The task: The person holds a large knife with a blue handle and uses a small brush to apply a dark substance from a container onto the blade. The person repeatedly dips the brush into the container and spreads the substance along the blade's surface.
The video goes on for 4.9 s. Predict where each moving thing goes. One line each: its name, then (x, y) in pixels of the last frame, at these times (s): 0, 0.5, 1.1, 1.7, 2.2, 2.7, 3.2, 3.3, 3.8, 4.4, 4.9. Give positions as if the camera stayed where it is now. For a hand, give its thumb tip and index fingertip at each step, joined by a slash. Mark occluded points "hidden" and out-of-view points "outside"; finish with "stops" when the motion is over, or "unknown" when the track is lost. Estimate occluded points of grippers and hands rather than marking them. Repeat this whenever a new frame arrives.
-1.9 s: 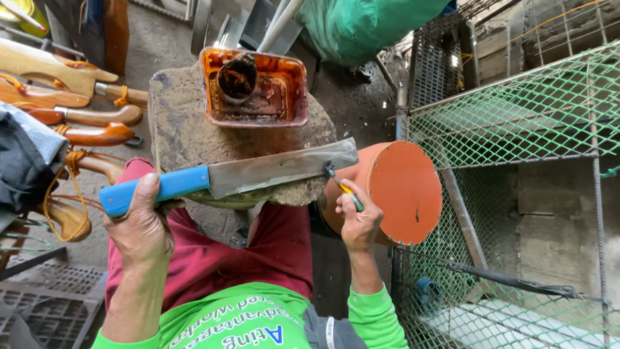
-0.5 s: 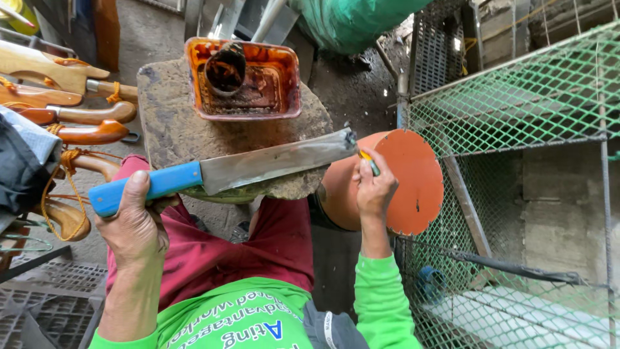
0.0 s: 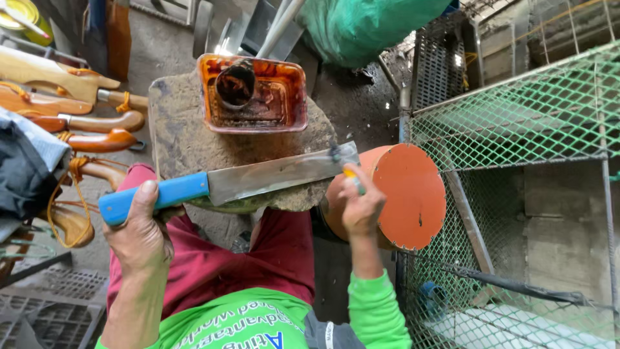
small yellow and green brush: (348, 171) (319, 179) (327, 196) (326, 200) (362, 185) (372, 180) (356, 183) (331, 196) (351, 192) (347, 190) (334, 189)
right hand: (349, 173)/(348, 160) (320, 193)/(319, 175) (334, 200)/(331, 186) (333, 204)/(333, 191) (364, 189)/(365, 179) (369, 189)/(370, 178) (357, 187)/(357, 176) (332, 205)/(331, 191) (354, 201)/(352, 188) (346, 193)/(344, 181) (334, 192)/(331, 179)

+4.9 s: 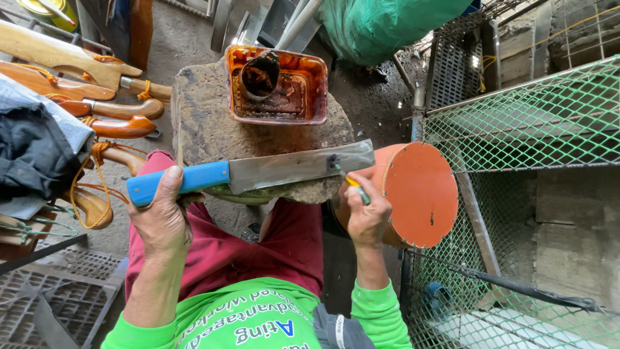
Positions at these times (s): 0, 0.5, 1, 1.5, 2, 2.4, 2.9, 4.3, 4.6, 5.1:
small yellow and green brush: (350, 180) (339, 177) (322, 179) (303, 181) (272, 186) (251, 189) (292, 194) (259, 215) (255, 218) (288, 202)
right hand: (350, 184)/(347, 171) (340, 180)/(338, 168) (324, 183)/(323, 170) (305, 187)/(303, 171) (272, 193)/(268, 176) (248, 203)/(247, 185) (293, 205)/(293, 188) (264, 225)/(263, 207) (261, 228)/(259, 210) (284, 208)/(283, 192)

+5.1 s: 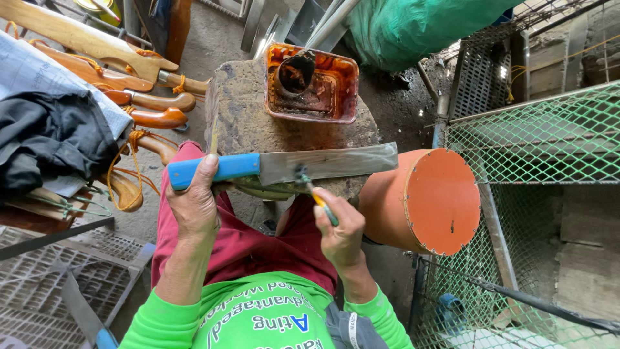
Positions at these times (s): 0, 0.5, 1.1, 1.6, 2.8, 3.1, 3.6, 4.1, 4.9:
large knife with blue handle: (283, 167) (282, 164) (281, 163) (279, 162) (266, 169) (263, 168) (267, 169) (266, 167) (277, 163)
small yellow and green brush: (317, 197) (382, 189) (415, 183) (412, 171) (415, 161) (397, 164) (402, 171) (421, 170) (415, 172)
left hand: (210, 159)/(206, 159) (208, 157)/(203, 157) (207, 154)/(197, 153) (197, 156)/(196, 158) (179, 166)/(189, 166) (175, 167)/(185, 170) (179, 166)/(190, 169) (182, 165)/(190, 169) (195, 161)/(201, 163)
right hand: (313, 202)/(312, 186) (381, 193)/(381, 180) (411, 186)/(416, 174) (403, 179)/(410, 165) (408, 166)/(413, 152) (391, 172)/(398, 156) (404, 176)/(411, 162) (413, 181)/(421, 168) (408, 179)/(412, 166)

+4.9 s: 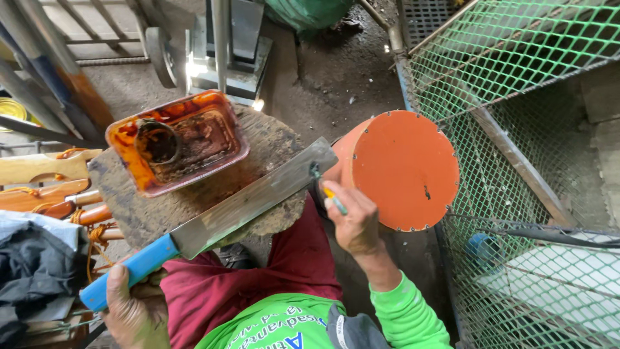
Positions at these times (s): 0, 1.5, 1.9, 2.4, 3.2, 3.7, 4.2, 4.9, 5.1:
small yellow and green brush: (328, 191) (202, 287) (252, 250) (248, 238) (251, 239) (343, 166) (358, 160) (345, 194) (354, 182)
left hand: (118, 273)/(130, 267) (130, 273)/(135, 263) stops
right hand: (324, 202)/(322, 186) (209, 294)/(191, 278) (246, 262)/(236, 245) (248, 247)/(238, 230) (258, 249)/(252, 233) (345, 166)/(342, 155) (355, 168)/(351, 156) (348, 197)/(345, 184) (351, 192)/(349, 179)

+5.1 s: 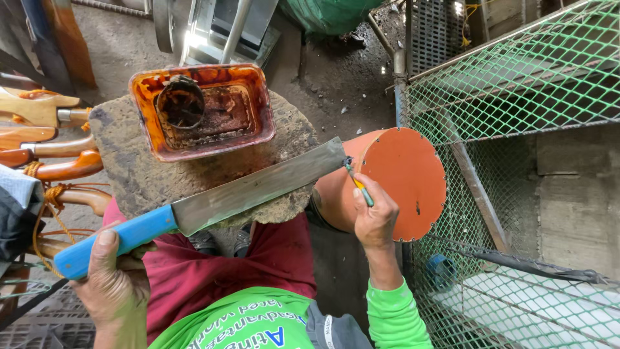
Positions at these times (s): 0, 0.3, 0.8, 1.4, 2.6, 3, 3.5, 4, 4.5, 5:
small yellow and green brush: (358, 182) (353, 185) (330, 201) (260, 239) (213, 257) (217, 249) (223, 232) (252, 207) (251, 217) (308, 189)
right hand: (354, 191)/(354, 178) (350, 196)/(350, 183) (328, 206)/(327, 192) (262, 251)/(258, 231) (221, 266)/(211, 249) (223, 257)/(216, 239) (221, 243)/(213, 225) (258, 214)/(255, 196) (257, 230)/(255, 212) (310, 200)/(309, 185)

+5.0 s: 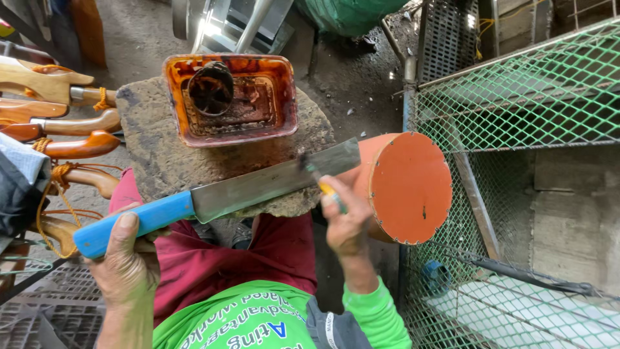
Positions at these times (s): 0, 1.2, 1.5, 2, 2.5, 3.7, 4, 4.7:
small yellow and green brush: (325, 186) (373, 178) (374, 176) (328, 209) (339, 200) (286, 212) (226, 227) (228, 228)
left hand: (128, 220)/(133, 217) (130, 215)/(133, 213) (128, 214)/(133, 215) (128, 206)/(133, 208) (126, 211)/(130, 214) (122, 214)/(125, 209) (124, 213)/(128, 206) (128, 212)/(132, 206)
right hand: (326, 197)/(325, 183) (372, 188)/(373, 175) (370, 193)/(368, 180) (335, 212)/(335, 195) (336, 214)/(337, 197) (282, 221)/(279, 203) (229, 237)/(223, 219) (234, 234)/(227, 218)

